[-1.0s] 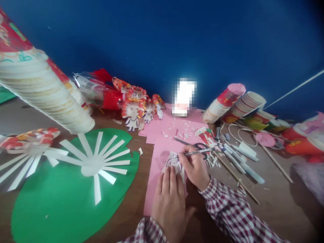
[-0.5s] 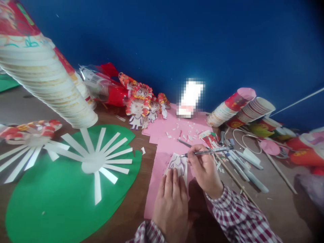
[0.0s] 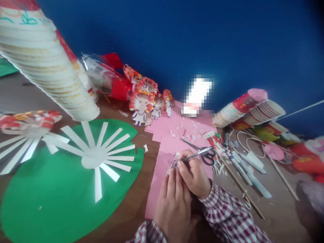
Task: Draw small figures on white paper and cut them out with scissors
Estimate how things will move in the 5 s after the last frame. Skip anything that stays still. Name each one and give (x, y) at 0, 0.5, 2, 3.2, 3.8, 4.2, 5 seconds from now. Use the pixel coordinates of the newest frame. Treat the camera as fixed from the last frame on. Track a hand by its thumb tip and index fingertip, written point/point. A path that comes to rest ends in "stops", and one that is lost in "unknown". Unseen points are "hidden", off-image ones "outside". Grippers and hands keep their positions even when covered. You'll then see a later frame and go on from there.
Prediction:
silver and black pen: (193, 157) (193, 156) (194, 152) (199, 154) (197, 152) (198, 152) (195, 154)

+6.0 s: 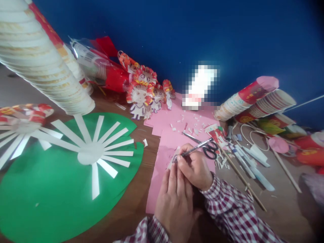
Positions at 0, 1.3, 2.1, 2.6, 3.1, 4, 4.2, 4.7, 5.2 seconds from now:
silver and black pen: (195, 148) (201, 147) (203, 155) (201, 155) (201, 154) stops
right hand: (179, 158)/(179, 158) (184, 154)/(185, 154) (186, 158)/(186, 158) (184, 160)/(184, 160) (184, 160)/(184, 159) (186, 157)/(186, 156) stops

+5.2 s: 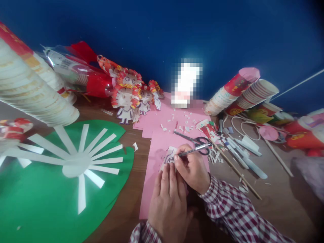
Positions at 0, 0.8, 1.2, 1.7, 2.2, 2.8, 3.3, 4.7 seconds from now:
silver and black pen: (193, 150) (193, 150) (192, 151) (193, 150) (193, 150) (194, 149) (201, 156) (187, 169)
small white paper with drawn figure: (170, 158) (170, 158) (169, 158) (169, 158) (169, 158) (170, 159) (172, 159) (178, 165)
right hand: (176, 157)/(177, 157) (176, 157)/(176, 157) (175, 159)/(176, 159) (176, 157)/(176, 158) (175, 158)/(175, 159) (177, 156)/(177, 157) (180, 153)/(176, 149) (177, 166)/(175, 159)

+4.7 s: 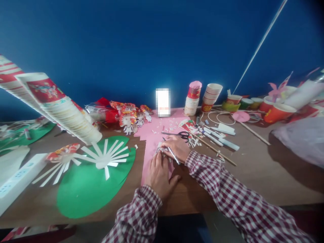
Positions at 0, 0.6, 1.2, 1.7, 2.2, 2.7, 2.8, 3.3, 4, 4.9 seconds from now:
silver and black pen: (171, 153) (172, 152) (172, 153) (173, 153) (173, 152) (173, 152) (173, 152) (173, 152) (173, 152) (171, 142)
small white paper with drawn figure: (163, 150) (162, 156) stops
left hand: (179, 175)/(168, 155) (155, 194)/(157, 179) (158, 144)/(159, 144) (162, 147)/(162, 147) stops
right hand: (164, 152)/(161, 147) (164, 152)/(161, 147) (166, 151)/(162, 147) (166, 152)/(163, 147) (166, 152)/(163, 147) (165, 152)/(162, 146) (165, 152)/(162, 146) (164, 151)/(162, 146) (164, 151)/(161, 145) (159, 147)/(161, 150)

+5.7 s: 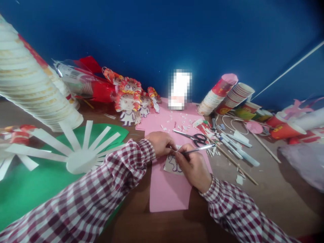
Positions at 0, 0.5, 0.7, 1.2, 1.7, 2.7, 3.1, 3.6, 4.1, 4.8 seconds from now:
right hand: (177, 153)/(178, 157) (177, 153)/(178, 157) (177, 153)/(178, 157) (176, 154)/(178, 158) (175, 155)/(177, 159) (173, 157)/(174, 160) (173, 158)/(174, 160) (175, 156)/(177, 159) (176, 155)/(177, 158) (177, 153)/(178, 157)

